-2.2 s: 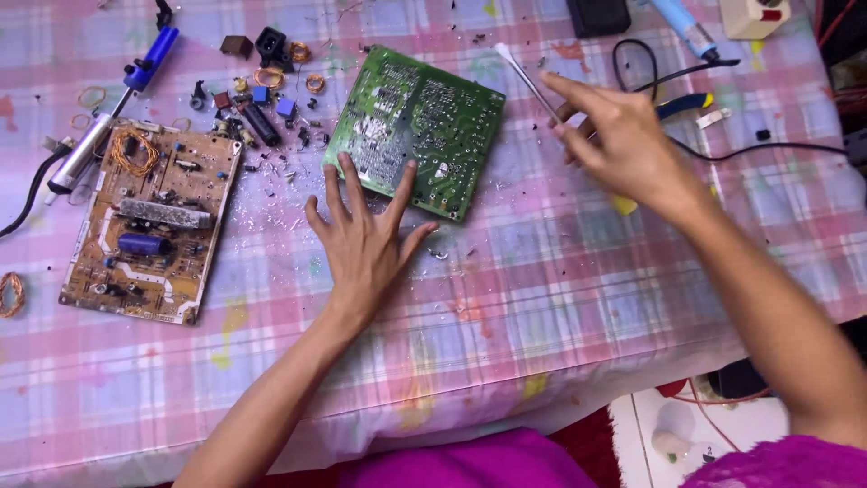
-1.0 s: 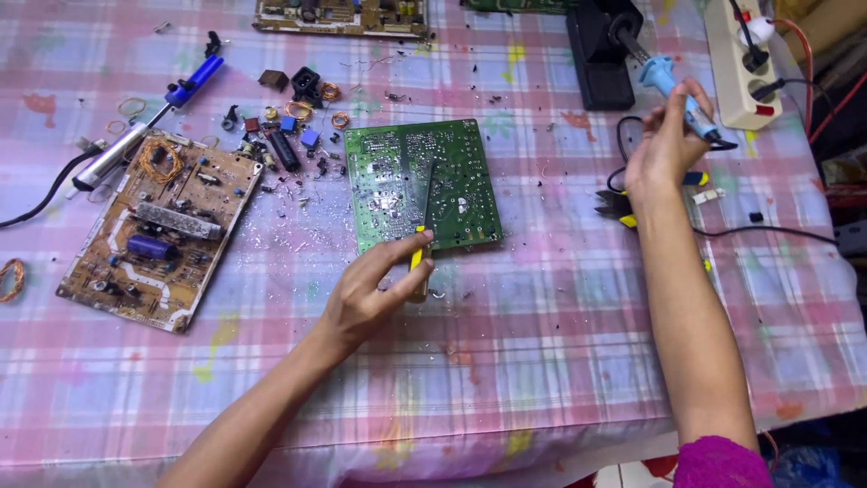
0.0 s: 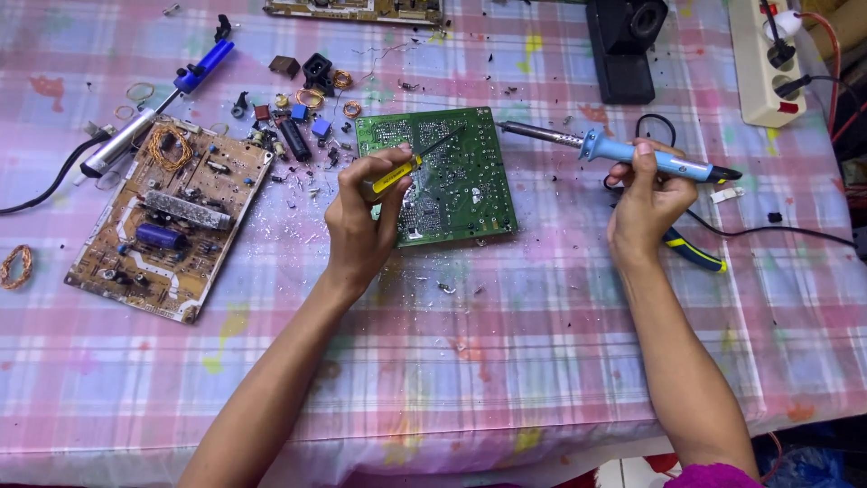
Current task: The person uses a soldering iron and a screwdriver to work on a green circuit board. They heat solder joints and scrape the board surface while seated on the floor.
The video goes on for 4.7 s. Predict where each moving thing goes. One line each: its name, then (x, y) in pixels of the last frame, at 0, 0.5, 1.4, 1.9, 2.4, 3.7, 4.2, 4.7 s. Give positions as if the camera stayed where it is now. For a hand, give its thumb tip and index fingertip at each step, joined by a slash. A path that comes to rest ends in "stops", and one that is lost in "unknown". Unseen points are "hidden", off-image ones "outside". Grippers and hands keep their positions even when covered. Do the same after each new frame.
yellow-handled screwdriver: (416, 160) (417, 160) (441, 184) (438, 181) stops
left hand: (404, 176)/(386, 165) (406, 176)/(388, 166) (435, 201)/(421, 192) (431, 195)/(419, 192) (428, 195)/(415, 189) stops

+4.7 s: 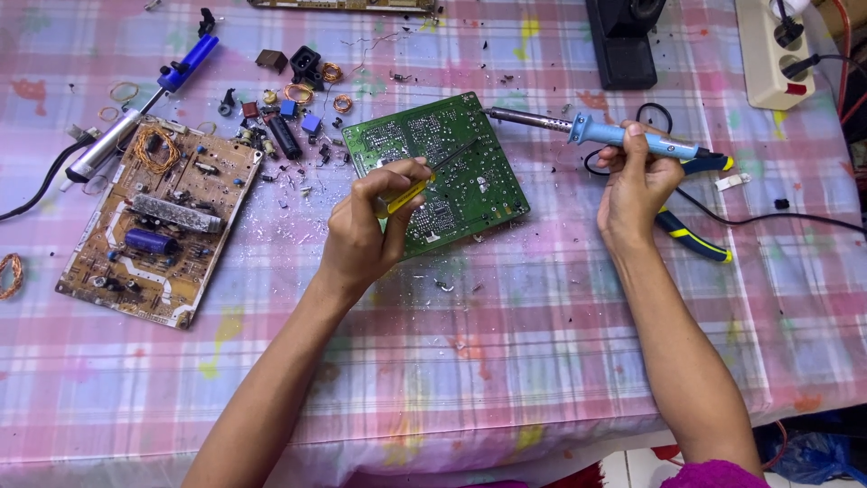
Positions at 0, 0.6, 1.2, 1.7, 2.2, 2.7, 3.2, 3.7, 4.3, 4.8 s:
yellow-handled screwdriver: (431, 176) (429, 178) (429, 175) (422, 168) (417, 175) (392, 151) (399, 158) stops
left hand: (420, 191)/(405, 186) (421, 193)/(405, 188) (418, 189)/(403, 185) (407, 181)/(391, 176) (411, 189)/(394, 183) (376, 161)/(353, 152) (387, 167)/(366, 159) (393, 180)/(372, 173) (383, 169)/(365, 166) (386, 169)/(366, 166)
right hand: (635, 125)/(628, 125) (633, 125)/(628, 124) (630, 120)/(629, 120) (633, 118)/(629, 122) (646, 118)/(639, 121) (644, 118)/(635, 122) (653, 119)/(644, 124) (655, 118)/(645, 123) (652, 118)/(642, 122) (647, 120)/(637, 123)

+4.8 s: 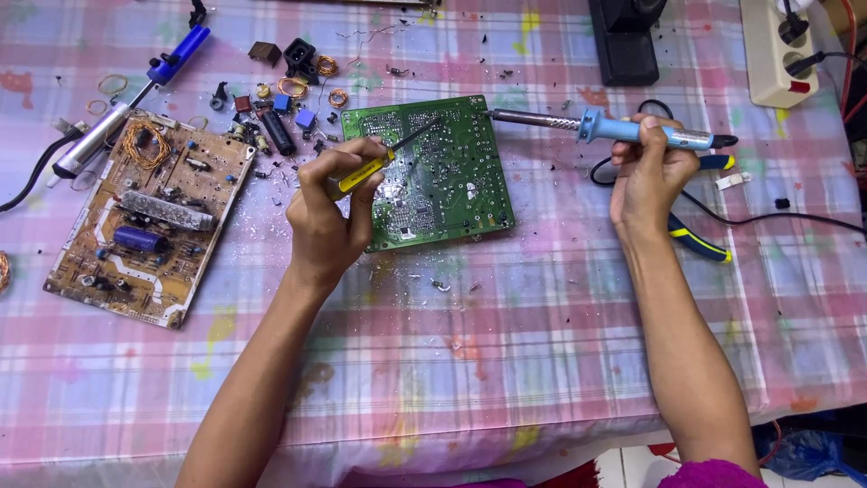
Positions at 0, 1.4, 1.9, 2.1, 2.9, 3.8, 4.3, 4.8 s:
green circuit board: (427, 172) (427, 172) (427, 172) (427, 172) (427, 172) (418, 162) (426, 151) (426, 151)
yellow-handled screwdriver: (390, 156) (391, 154) (391, 155) (390, 154) (390, 154) (387, 150) (390, 141) (389, 137)
light blue soldering iron: (595, 125) (589, 127) (591, 126) (589, 126) (589, 127) (574, 168) (614, 113) (604, 121)
right hand: (648, 118)/(638, 120) (644, 118)/(634, 120) (645, 118)/(635, 121) (644, 118)/(634, 120) (639, 122)/(633, 123) (607, 189)/(605, 184) (663, 101)/(658, 105) (655, 107)/(650, 114)

